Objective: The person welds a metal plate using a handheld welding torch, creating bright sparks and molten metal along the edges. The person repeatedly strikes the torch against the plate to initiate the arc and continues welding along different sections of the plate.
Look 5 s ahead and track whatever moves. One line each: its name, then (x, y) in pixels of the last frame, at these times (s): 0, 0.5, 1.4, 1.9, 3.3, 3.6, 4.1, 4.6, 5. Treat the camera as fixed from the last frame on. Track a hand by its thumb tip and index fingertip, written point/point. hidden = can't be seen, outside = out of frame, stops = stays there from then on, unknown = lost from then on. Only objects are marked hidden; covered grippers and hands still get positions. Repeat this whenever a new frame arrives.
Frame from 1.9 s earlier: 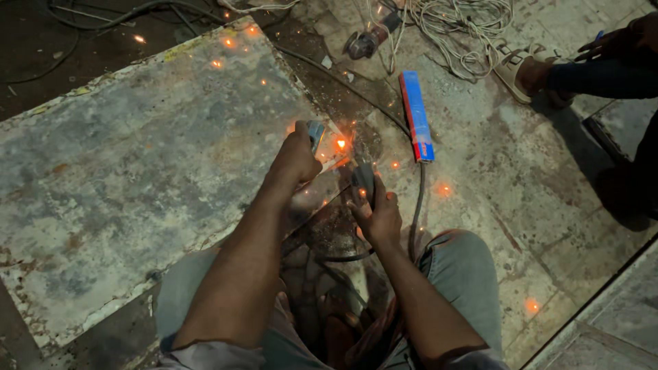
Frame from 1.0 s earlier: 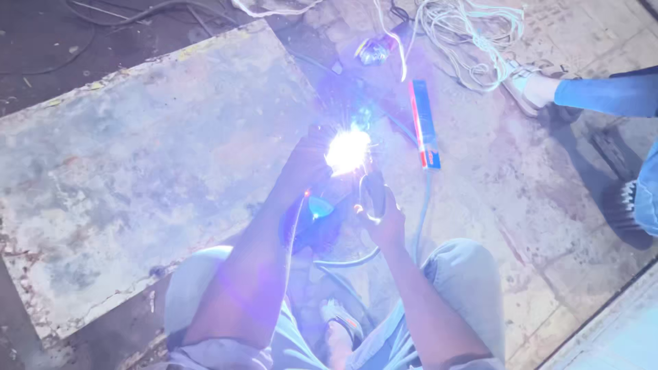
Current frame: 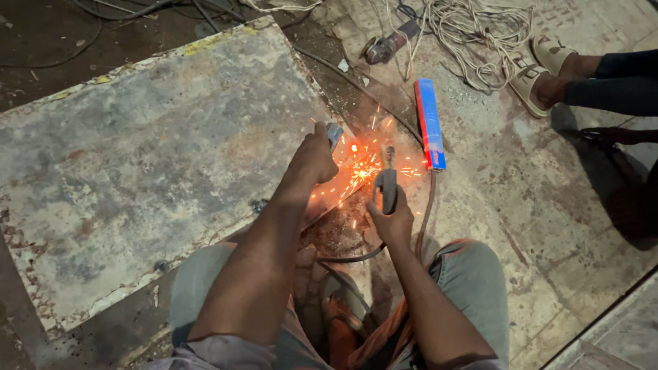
welding electrode holder: (388, 183) (398, 188) (385, 183) (368, 185) (365, 186) (366, 184) (372, 201) (366, 185) (362, 181)
right hand: (369, 202)/(391, 186) (383, 199)/(390, 200) (365, 202)/(392, 184) (357, 220)/(383, 186) (360, 220)/(381, 186) (359, 218)/(381, 186) (361, 221)/(381, 188) (361, 218)/(382, 184) (363, 217)/(374, 185)

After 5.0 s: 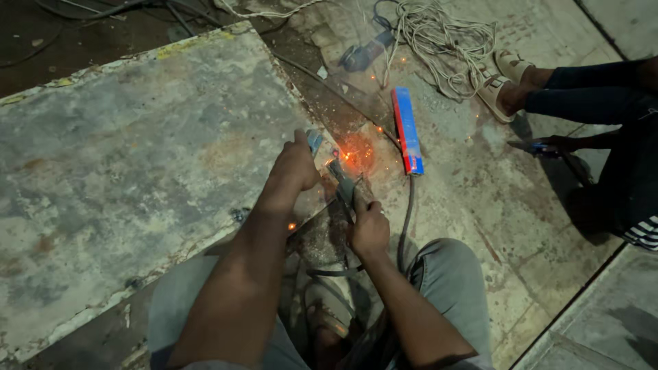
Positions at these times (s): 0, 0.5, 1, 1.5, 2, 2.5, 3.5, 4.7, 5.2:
welding electrode holder: (345, 187) (342, 192) (345, 188) (347, 188) (350, 188) (348, 188) (366, 186) (368, 188) (374, 188)
right hand: (347, 223)/(357, 192) (352, 223)/(353, 189) (349, 221)/(355, 188) (343, 222)/(359, 184) (344, 222)/(366, 185) (343, 223)/(361, 187) (350, 212)/(379, 188) (351, 207)/(381, 188) (357, 207)/(385, 187)

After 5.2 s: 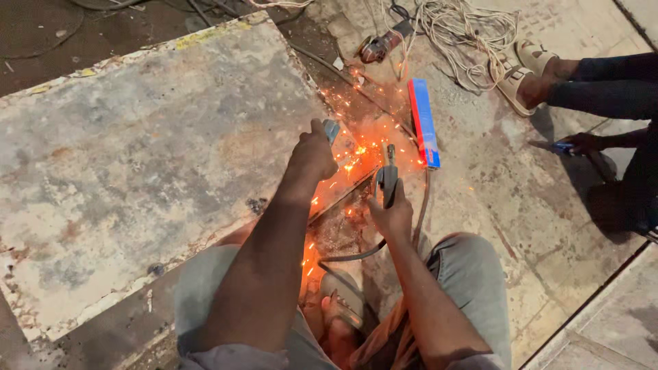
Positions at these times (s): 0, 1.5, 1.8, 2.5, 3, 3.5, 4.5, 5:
welding electrode holder: (388, 180) (369, 187) (377, 181) (361, 179) (367, 182) (357, 182) (377, 179) (382, 176)
small blue-grey metal piece: (330, 129) (328, 131) (330, 130) (325, 130) (326, 132) (325, 131) (325, 139) (336, 162)
left hand: (328, 164)/(316, 130) (330, 160)/(333, 127) (330, 167)/(313, 132) (327, 164)/(309, 123) (324, 163)/(309, 128) (326, 167)/(306, 123) (337, 150)/(301, 128) (343, 174)/(317, 156)
right hand: (370, 199)/(399, 179) (361, 215)/(376, 180) (361, 205)/(391, 175) (358, 205)/(373, 178) (355, 211)/(380, 178) (350, 212)/(371, 177) (362, 196)/(389, 176) (374, 193)/(393, 170)

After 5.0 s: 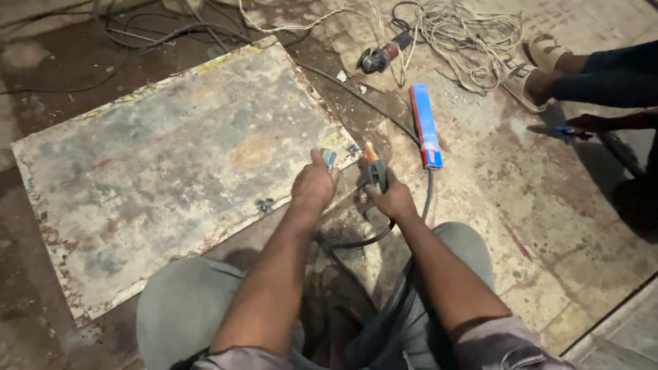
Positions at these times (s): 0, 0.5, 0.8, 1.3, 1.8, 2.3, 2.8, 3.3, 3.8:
welding electrode holder: (376, 173) (377, 161) (376, 165) (379, 171) (372, 172) (412, 142) (365, 172) stops
small blue-grey metal piece: (328, 159) (326, 147) (323, 143) (320, 141) (316, 140) (317, 140) (307, 142) stops
left hand: (335, 169)/(311, 155) (333, 157)/(308, 145) (334, 155)/(312, 140) (333, 156)/(317, 142) (327, 148)/(314, 140) (328, 155)/(298, 139) (321, 151)/(294, 141) stops
right hand: (368, 188)/(388, 167) (368, 187)/(385, 164) (365, 183)/(379, 157) (369, 184)/(379, 170) (363, 191)/(379, 168) (389, 177)/(412, 146) (361, 194)/(376, 162) stops

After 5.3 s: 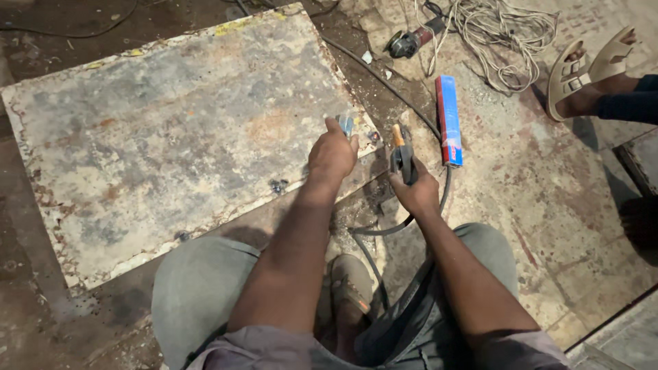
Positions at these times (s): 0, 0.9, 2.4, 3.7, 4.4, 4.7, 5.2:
right hand: (391, 179)/(407, 161) (393, 179)/(415, 158) (392, 178)/(409, 155) (385, 187)/(410, 157) (387, 181)/(410, 161) (384, 179)/(405, 159) (376, 185)/(403, 156)

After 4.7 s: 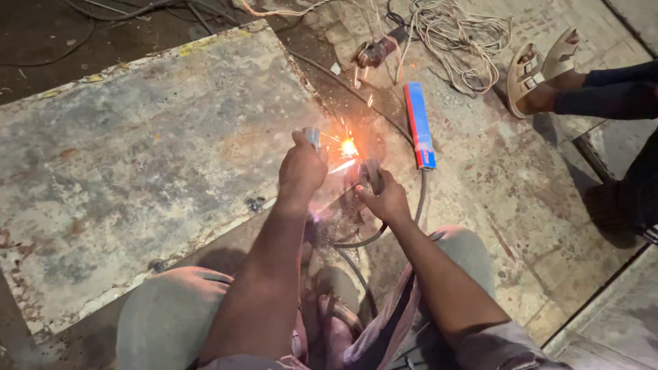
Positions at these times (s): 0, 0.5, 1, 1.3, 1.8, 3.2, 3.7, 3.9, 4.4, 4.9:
welding electrode holder: (371, 175) (367, 174) (364, 169) (366, 171) (370, 170) (366, 171) (370, 169) (373, 172) (372, 171) (377, 160)

